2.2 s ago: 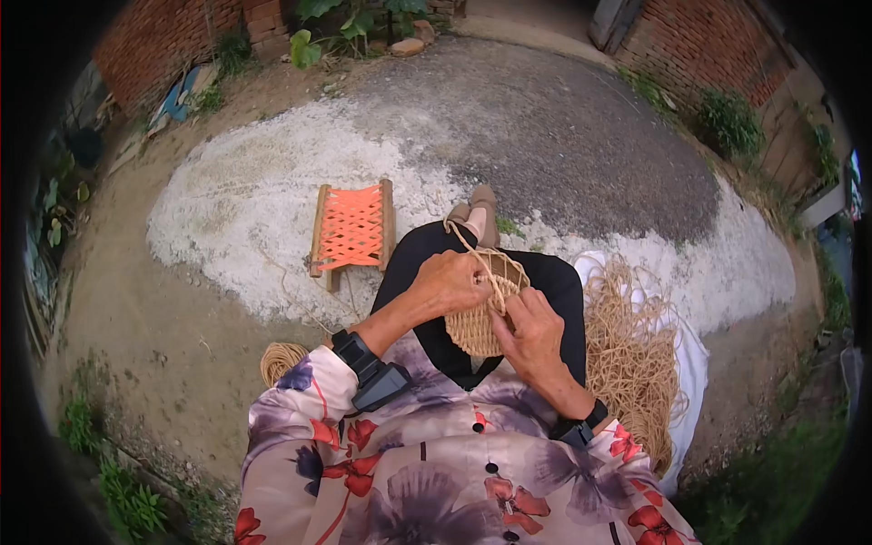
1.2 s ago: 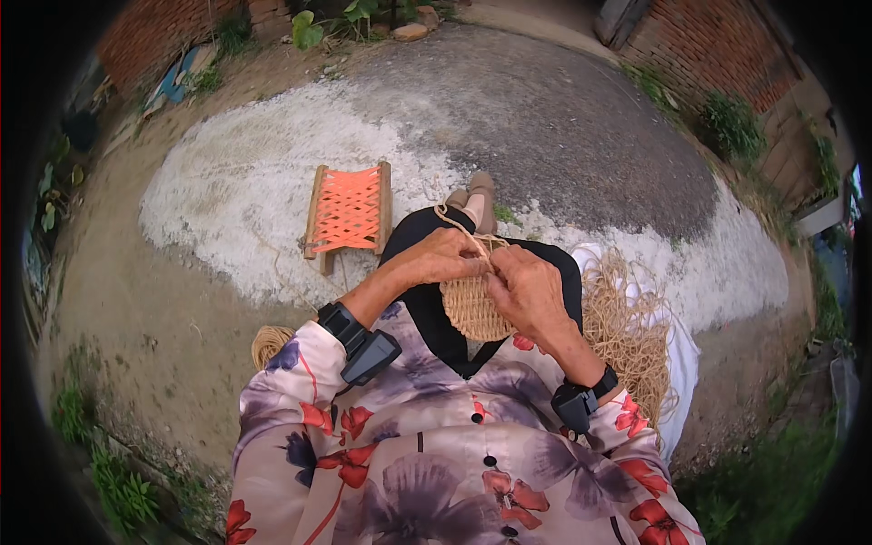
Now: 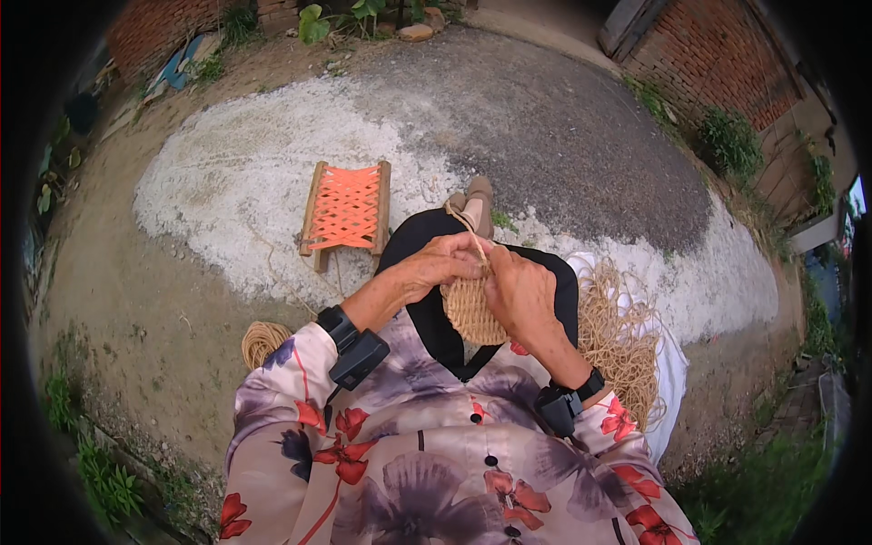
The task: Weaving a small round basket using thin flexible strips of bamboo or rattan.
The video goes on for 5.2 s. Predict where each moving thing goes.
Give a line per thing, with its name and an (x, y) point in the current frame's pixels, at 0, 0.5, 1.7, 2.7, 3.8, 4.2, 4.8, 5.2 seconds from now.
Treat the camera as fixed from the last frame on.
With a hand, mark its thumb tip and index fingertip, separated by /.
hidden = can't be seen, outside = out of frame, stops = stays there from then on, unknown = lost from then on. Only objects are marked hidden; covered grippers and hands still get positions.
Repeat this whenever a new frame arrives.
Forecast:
small round woven basket: (476, 298) (483, 302) (483, 299) (479, 303) (483, 303) (486, 303) (498, 291) (500, 292)
tan weaving strand: (473, 236) (470, 233) (482, 236) (469, 244) (467, 253) (458, 265) (486, 245) (488, 253)
left hand: (482, 275)/(493, 252) (478, 278)/(494, 256) (482, 270)/(488, 251) (484, 285)/(498, 263) (475, 311)/(492, 276) (468, 338)/(488, 296) (491, 326)/(523, 301) (495, 321)/(515, 283)
right hand: (495, 278)/(499, 264) (483, 272)/(493, 265) (502, 276)/(509, 272) (497, 283)/(499, 276) (505, 326)/(508, 313) (501, 355)/(505, 344) (514, 353)/(511, 343) (507, 314)/(514, 305)

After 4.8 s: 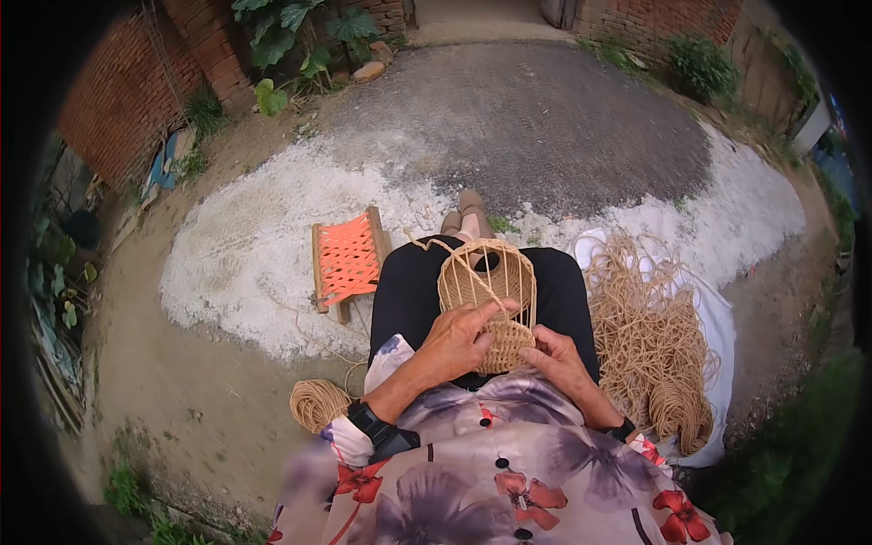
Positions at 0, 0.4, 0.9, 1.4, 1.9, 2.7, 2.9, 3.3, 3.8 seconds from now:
tan weaving strand: (461, 262) (464, 268) (442, 324) (464, 303) (487, 225) (458, 238) (454, 236) (462, 236) (464, 258)
left hand: (487, 335)/(511, 303) (490, 329)/(499, 289) (472, 331)/(475, 293) (473, 331)/(478, 310) (484, 315)/(476, 305) (458, 283)/(453, 275) (453, 285)/(449, 276) (460, 285)/(454, 277) (468, 292)/(464, 283)
right hand: (522, 354)/(518, 345) (498, 320)/(503, 309) (511, 375)/(516, 369) (518, 363)/(517, 357) (507, 204)/(500, 210) (579, 361)/(578, 364) (561, 387)/(560, 389) (581, 324)/(579, 327) (492, 283)/(487, 276)

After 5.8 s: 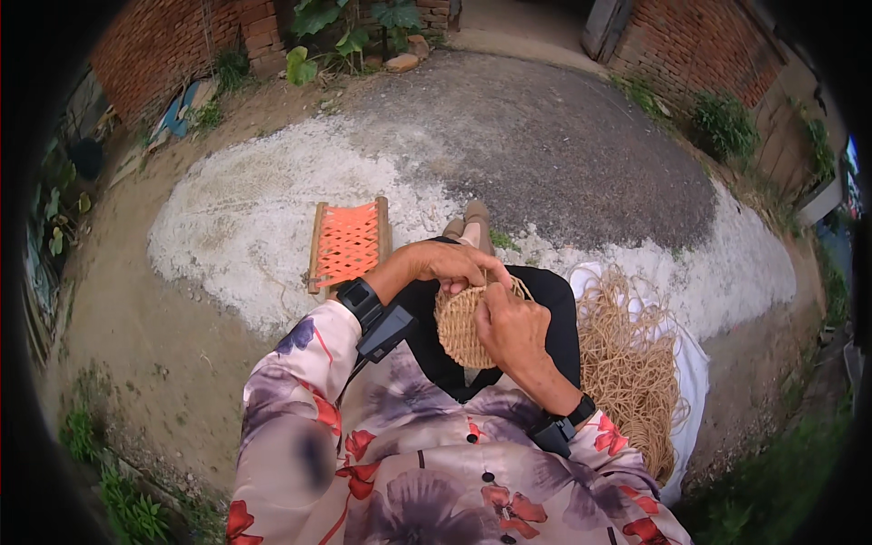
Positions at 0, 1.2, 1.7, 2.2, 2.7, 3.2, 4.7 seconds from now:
tan weaving strand: (488, 277) (463, 266) (465, 244) (447, 241) (390, 231) (435, 257) (447, 249)
left hand: (483, 289)/(502, 289) (446, 251)/(456, 241) (469, 210)/(471, 217) (452, 205)/(450, 191) (289, 200)/(279, 185) (466, 312)/(459, 303) (414, 291)/(405, 254)
right hand: (485, 302)/(496, 307) (497, 285)/(498, 286) (502, 282)/(500, 286) (506, 289)/(501, 294) (512, 299)/(501, 305) (502, 318)/(505, 294) (500, 292)/(508, 276)

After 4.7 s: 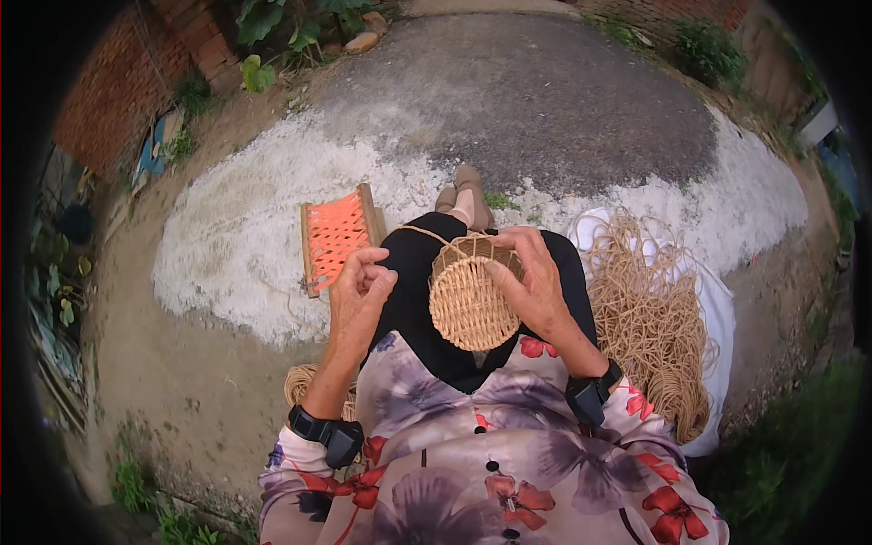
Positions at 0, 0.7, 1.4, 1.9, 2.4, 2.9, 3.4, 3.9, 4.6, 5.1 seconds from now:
left hand: (401, 283)/(385, 246) (454, 331)/(463, 328) (457, 332)/(465, 333) (456, 331)/(464, 332) (453, 324)/(465, 320) (451, 325)/(469, 325) (452, 329)/(470, 324) (443, 326)/(462, 313) stops
right hand: (493, 268)/(499, 249) (497, 317)/(494, 265) (507, 316)/(506, 272) (499, 311)/(502, 271) (498, 294)/(506, 265) (510, 299)/(512, 272) (506, 284)/(512, 271) (487, 312)/(504, 266) (483, 312)/(489, 270) (477, 317)/(484, 266)

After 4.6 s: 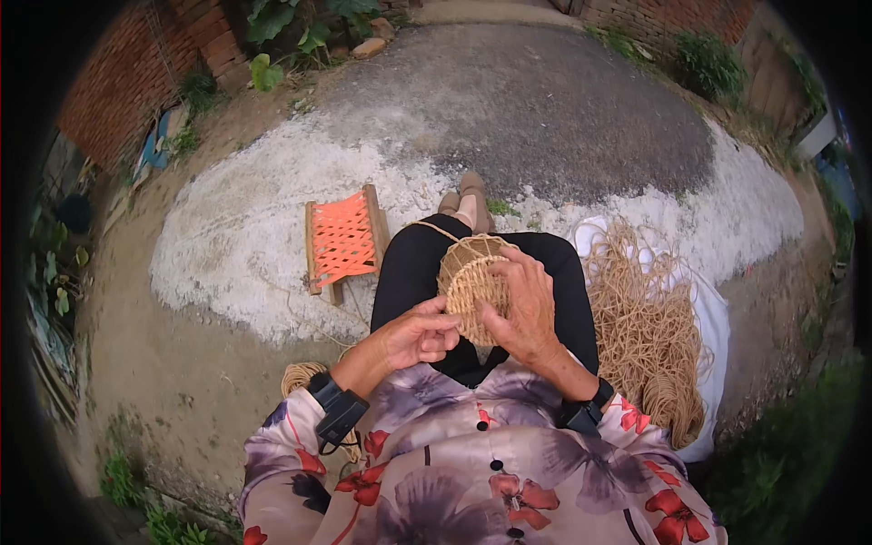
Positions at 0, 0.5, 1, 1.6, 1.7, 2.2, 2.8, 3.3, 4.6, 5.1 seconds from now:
tan weaving strand: (436, 228) (436, 228) (437, 231) (436, 230) (436, 230) (446, 254) (457, 254) (444, 269) (443, 253) (445, 239)
left hand: (458, 319)/(466, 306) (455, 320)/(462, 309) (452, 320)/(461, 308) (450, 314)/(460, 302) (453, 315)/(461, 302) (470, 331)/(462, 301) (484, 324)/(478, 311) (460, 296)/(472, 286) (477, 303)/(475, 316) (478, 272)/(481, 259)
right hand: (489, 308)/(495, 266) (483, 312)/(491, 262) (514, 292)/(525, 256) (515, 271)/(526, 245) (508, 266)/(516, 243) (513, 326)/(514, 316) (514, 294)/(508, 289) (505, 306)/(490, 302) (523, 292)/(513, 287) (486, 328)/(487, 304)

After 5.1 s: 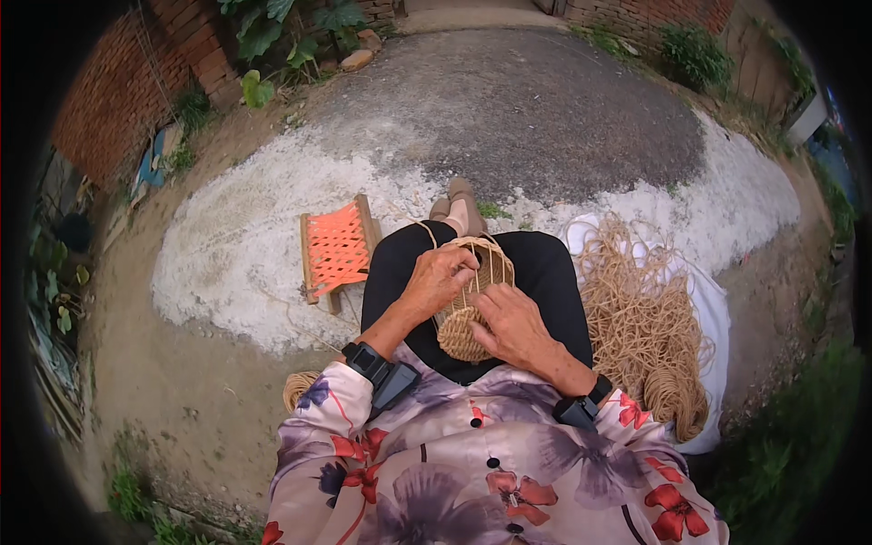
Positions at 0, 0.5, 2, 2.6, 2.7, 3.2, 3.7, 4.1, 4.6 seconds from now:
tan weaving strand: (435, 241) (466, 278) (467, 252) (423, 302) (392, 296) (403, 313) (441, 248) (446, 270) (389, 297)
left hand: (468, 272)/(471, 259) (466, 287)/(482, 254) (467, 277)/(464, 273) (395, 321)/(397, 311) (369, 325)/(372, 319) (405, 329)/(415, 340) (466, 298)/(460, 280) (440, 319)/(442, 302) (399, 338)/(390, 326)
right hand: (478, 326)/(478, 302) (483, 323)/(481, 303) (507, 288)/(506, 284) (508, 287)/(508, 284) (508, 286)/(510, 281) (501, 281)/(513, 257) (515, 289)/(526, 272) (523, 284)/(532, 267) (496, 274)/(506, 245)

